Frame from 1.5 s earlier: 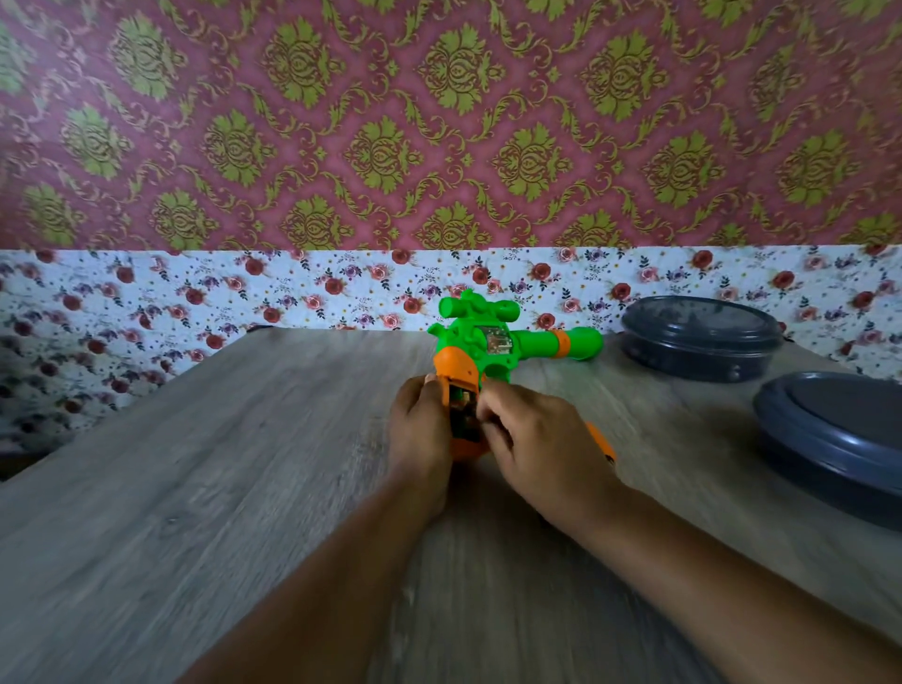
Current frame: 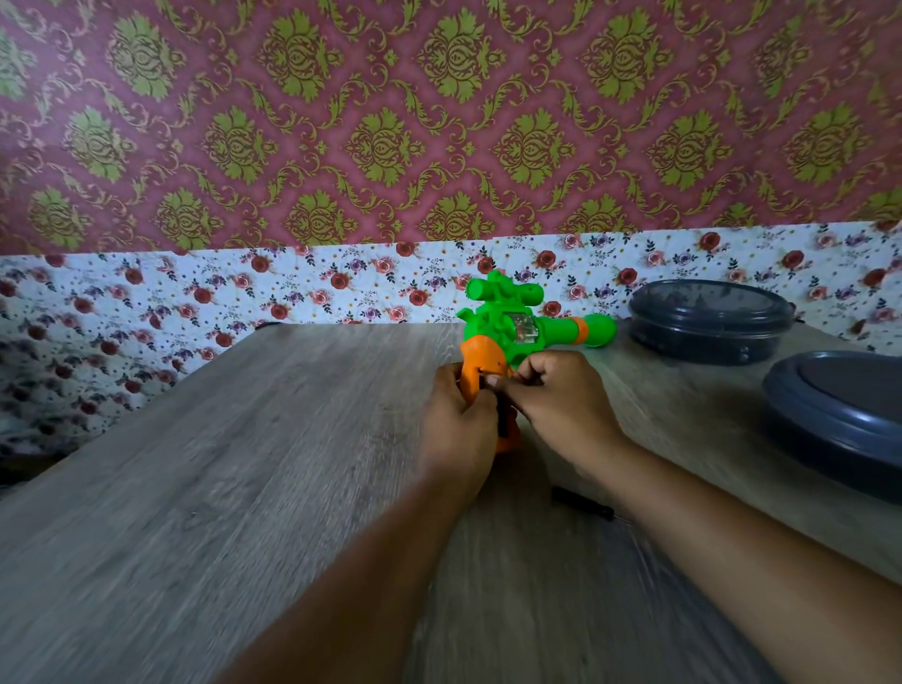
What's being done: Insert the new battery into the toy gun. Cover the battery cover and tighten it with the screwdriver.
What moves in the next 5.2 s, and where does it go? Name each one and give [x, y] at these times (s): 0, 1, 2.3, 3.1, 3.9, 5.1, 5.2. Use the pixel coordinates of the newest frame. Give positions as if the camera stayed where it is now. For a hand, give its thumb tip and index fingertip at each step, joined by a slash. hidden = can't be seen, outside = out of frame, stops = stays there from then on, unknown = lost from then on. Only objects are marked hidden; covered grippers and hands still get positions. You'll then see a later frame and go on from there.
green and orange toy gun: [507, 341] [493, 343] [487, 334] [491, 332] [487, 342] [510, 335] [512, 334]
orange battery cover: [609, 426] [609, 426] [609, 426] [609, 426] [583, 402] [485, 401] [486, 402]
green and black battery: hidden [524, 404] [480, 387] [483, 396] [476, 400] hidden hidden
green and black battery: [500, 399] [484, 406] [473, 389] [475, 399] [466, 400] hidden hidden
left hand: [486, 382]/[489, 368] [461, 386]/[464, 381] [451, 359]/[471, 378] [445, 359]/[472, 370] [437, 352]/[458, 368] [461, 367]/[483, 374] [462, 368]/[483, 374]
right hand: [485, 376]/[521, 397] [522, 411]/[515, 402] [507, 416]/[477, 400] [520, 405]/[480, 385] [593, 438]/[584, 385] [506, 426]/[485, 388] [512, 423]/[486, 391]

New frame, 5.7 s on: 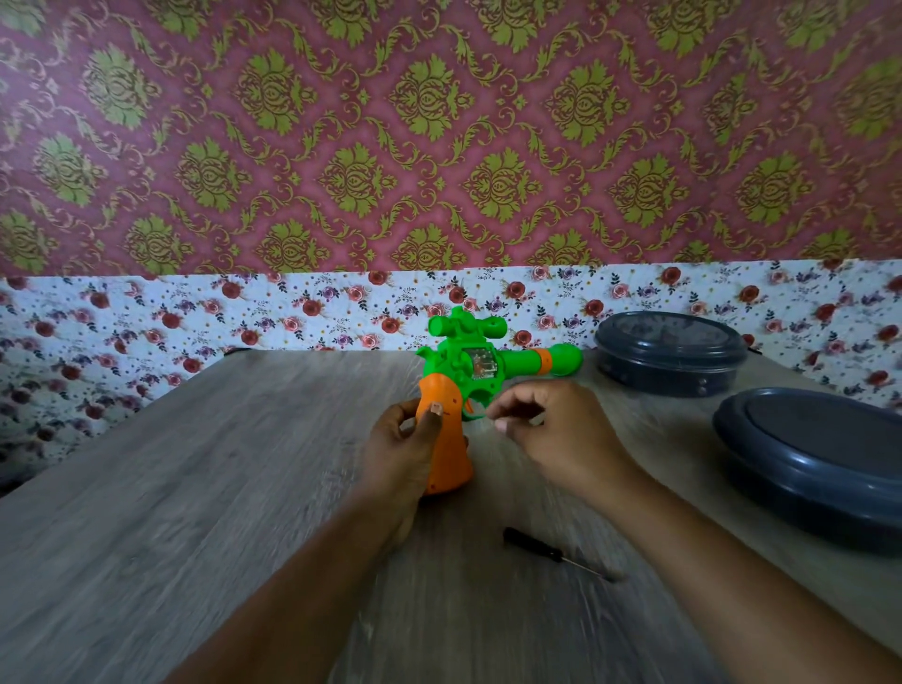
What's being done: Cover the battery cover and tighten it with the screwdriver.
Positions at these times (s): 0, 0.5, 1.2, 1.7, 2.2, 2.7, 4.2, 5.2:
green and orange toy gun: [471, 372] [462, 377] [464, 377] [480, 376] [485, 372] [488, 372] [500, 376] [460, 373]
orange battery cover: [447, 441] [440, 445] [441, 446] [445, 452] [454, 457] [455, 459] [464, 460] [435, 446]
small black-handled screwdriver: [554, 553] [554, 553] [554, 553] [554, 553] [554, 553] [554, 553] [554, 553] [503, 495]
tiny metal screw: [505, 544] [503, 544] [500, 543] [458, 441] [455, 445] [457, 448] hidden [423, 432]
left hand: [438, 399]/[438, 398] [430, 400]/[436, 406] [427, 399]/[435, 404] [438, 406]/[453, 404] [446, 406]/[462, 405] [446, 408]/[462, 406] [444, 407]/[467, 407] [403, 394]/[425, 384]
right hand: [492, 418]/[482, 418] [498, 545]/[491, 532] [494, 540]/[486, 537] [455, 446]/[453, 443] [463, 444]/[450, 438] [455, 451]/[455, 439] [456, 441]/[470, 435] [475, 466]/[467, 462]

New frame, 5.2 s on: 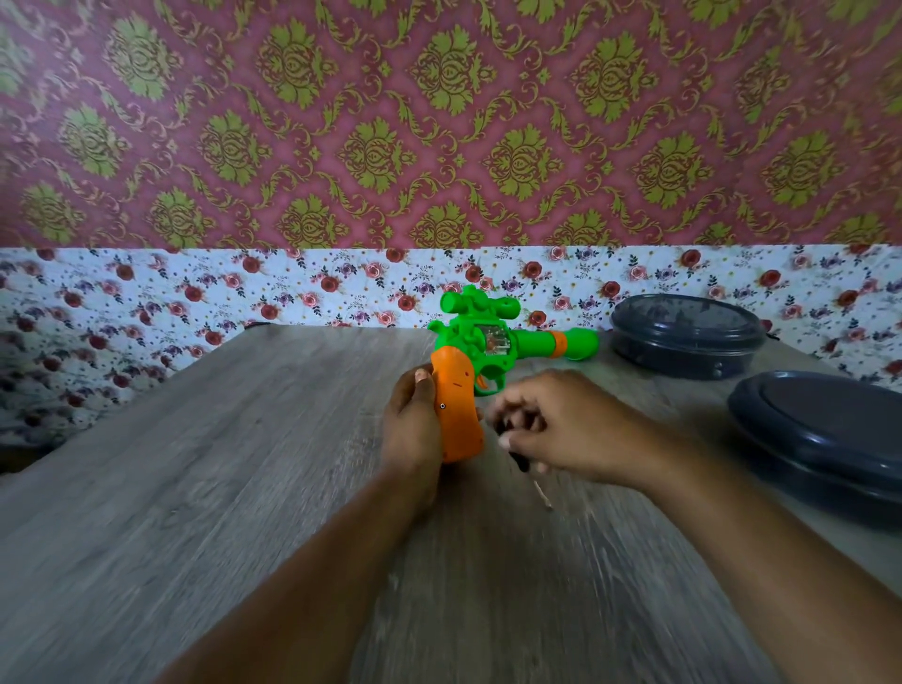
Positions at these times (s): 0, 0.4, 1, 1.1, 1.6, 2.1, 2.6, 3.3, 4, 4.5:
small black-handled screwdriver: [523, 463] [480, 379] [475, 384] [475, 385] [477, 383] [479, 384] [471, 398] [469, 403] [477, 397] [481, 399]
right hand: [495, 436]/[487, 432] [491, 369]/[481, 364] [488, 374]/[478, 371] [487, 373]/[477, 370] [490, 375]/[481, 371] [489, 373]/[484, 372] [473, 375]/[496, 387] [459, 385]/[485, 383] [466, 392]/[474, 389] [471, 393]/[483, 385]

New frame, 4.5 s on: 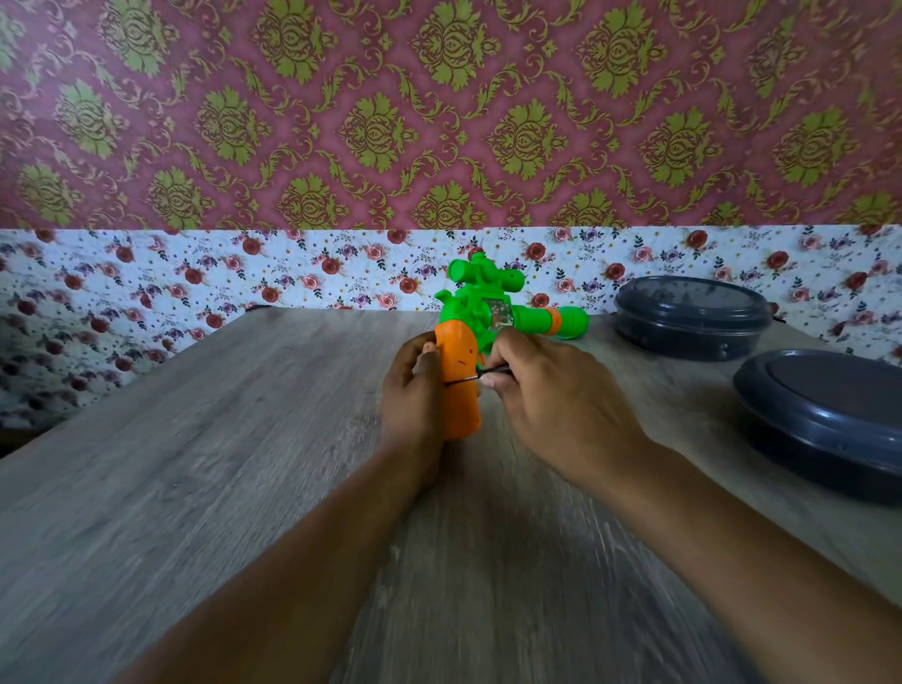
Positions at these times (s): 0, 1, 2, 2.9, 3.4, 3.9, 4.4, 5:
green and orange toy gun: [479, 319] [481, 318] [479, 320] [487, 317] [488, 319] [505, 325] [495, 322] [505, 324]
orange battery cover: [455, 392] [457, 392] [459, 393] [464, 391] [464, 392] [484, 390] [473, 395] [483, 392]
small black-handled screwdriver: [483, 372] [471, 379] [469, 386] [501, 401] [494, 391] [514, 413] [503, 398] [509, 422]
left hand: [438, 340]/[457, 332] [446, 337]/[456, 328] [439, 340]/[452, 332] [445, 338]/[468, 354] [443, 341]/[468, 347] [475, 344]/[477, 328] [456, 348]/[459, 354] [467, 350]/[472, 334]
right hand: [473, 366]/[485, 359] [469, 352]/[498, 358] [494, 385]/[486, 369] [497, 376]/[500, 409] [498, 392]/[496, 392] [514, 397]/[521, 426] [513, 416]/[518, 407] [503, 414]/[504, 415]

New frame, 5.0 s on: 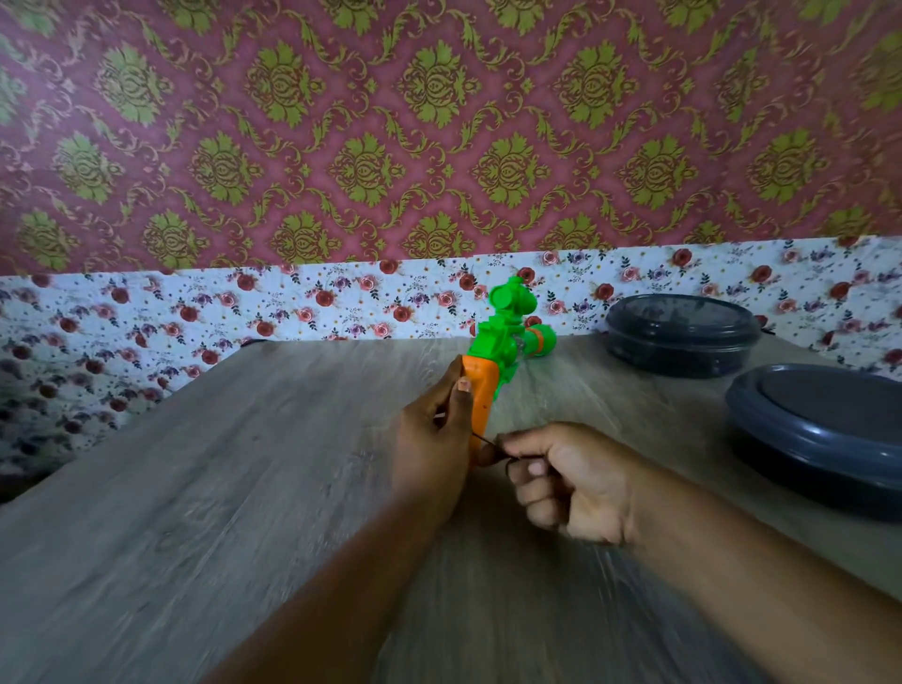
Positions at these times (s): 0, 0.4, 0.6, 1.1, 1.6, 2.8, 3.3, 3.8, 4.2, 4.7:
small black-handled screwdriver: [505, 453] [521, 437] [501, 432] [494, 439] [491, 438] [514, 464] [486, 443] [488, 443] [500, 459] [508, 455]
right hand: [498, 444]/[499, 446] [491, 430]/[502, 436] [510, 429]/[511, 436] [504, 437]/[503, 443] [498, 439]/[500, 445] [499, 452]/[493, 444] [494, 438]/[494, 442] [489, 438]/[501, 446] [483, 451]/[488, 452] [492, 434]/[488, 438]

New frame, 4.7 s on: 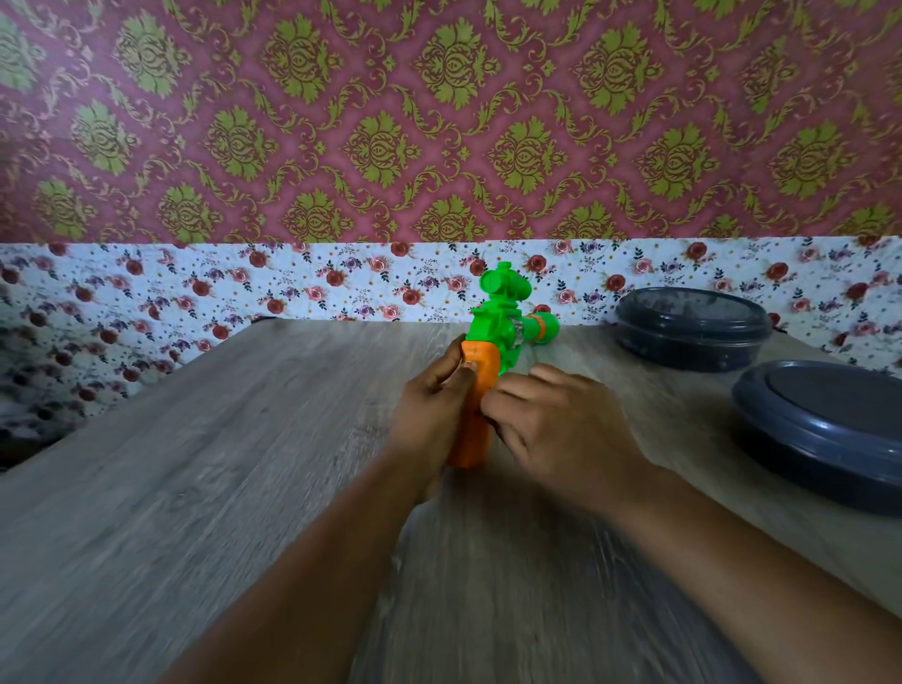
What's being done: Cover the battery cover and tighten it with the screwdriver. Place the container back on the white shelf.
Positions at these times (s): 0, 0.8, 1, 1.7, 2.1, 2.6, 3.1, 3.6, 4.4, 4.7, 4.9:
green and orange toy gun: [493, 337] [502, 337] [493, 336] [507, 335] [496, 334] [463, 347] [443, 370] [469, 359] [439, 371] stops
orange battery cover: [474, 413] [482, 414] [474, 412] [487, 418] [478, 410] [451, 410] [440, 431] hidden hidden hidden hidden
small black-handled screwdriver: [513, 435] [526, 428] [515, 413] [508, 407] [516, 402] [512, 438] [489, 452] [580, 390] [617, 439] [629, 449] [633, 448]
left hand: [475, 364]/[470, 338] [480, 366]/[472, 335] [472, 365]/[469, 341] [486, 365]/[478, 328] [477, 360]/[469, 338] [438, 360]/[451, 383] [440, 399]/[438, 399] [481, 366]/[459, 327] [586, 463]/[568, 441] [576, 472]/[561, 458] [576, 477]/[562, 453]
right hand: [499, 414]/[495, 418] [497, 422]/[511, 421] [495, 414]/[493, 414] [500, 413]/[510, 423] [499, 420]/[508, 410] [481, 434]/[461, 416] [465, 450]/[433, 423] [551, 376]/[555, 406] [602, 427]/[597, 427] [609, 447]/[610, 444] [612, 444]/[608, 441]

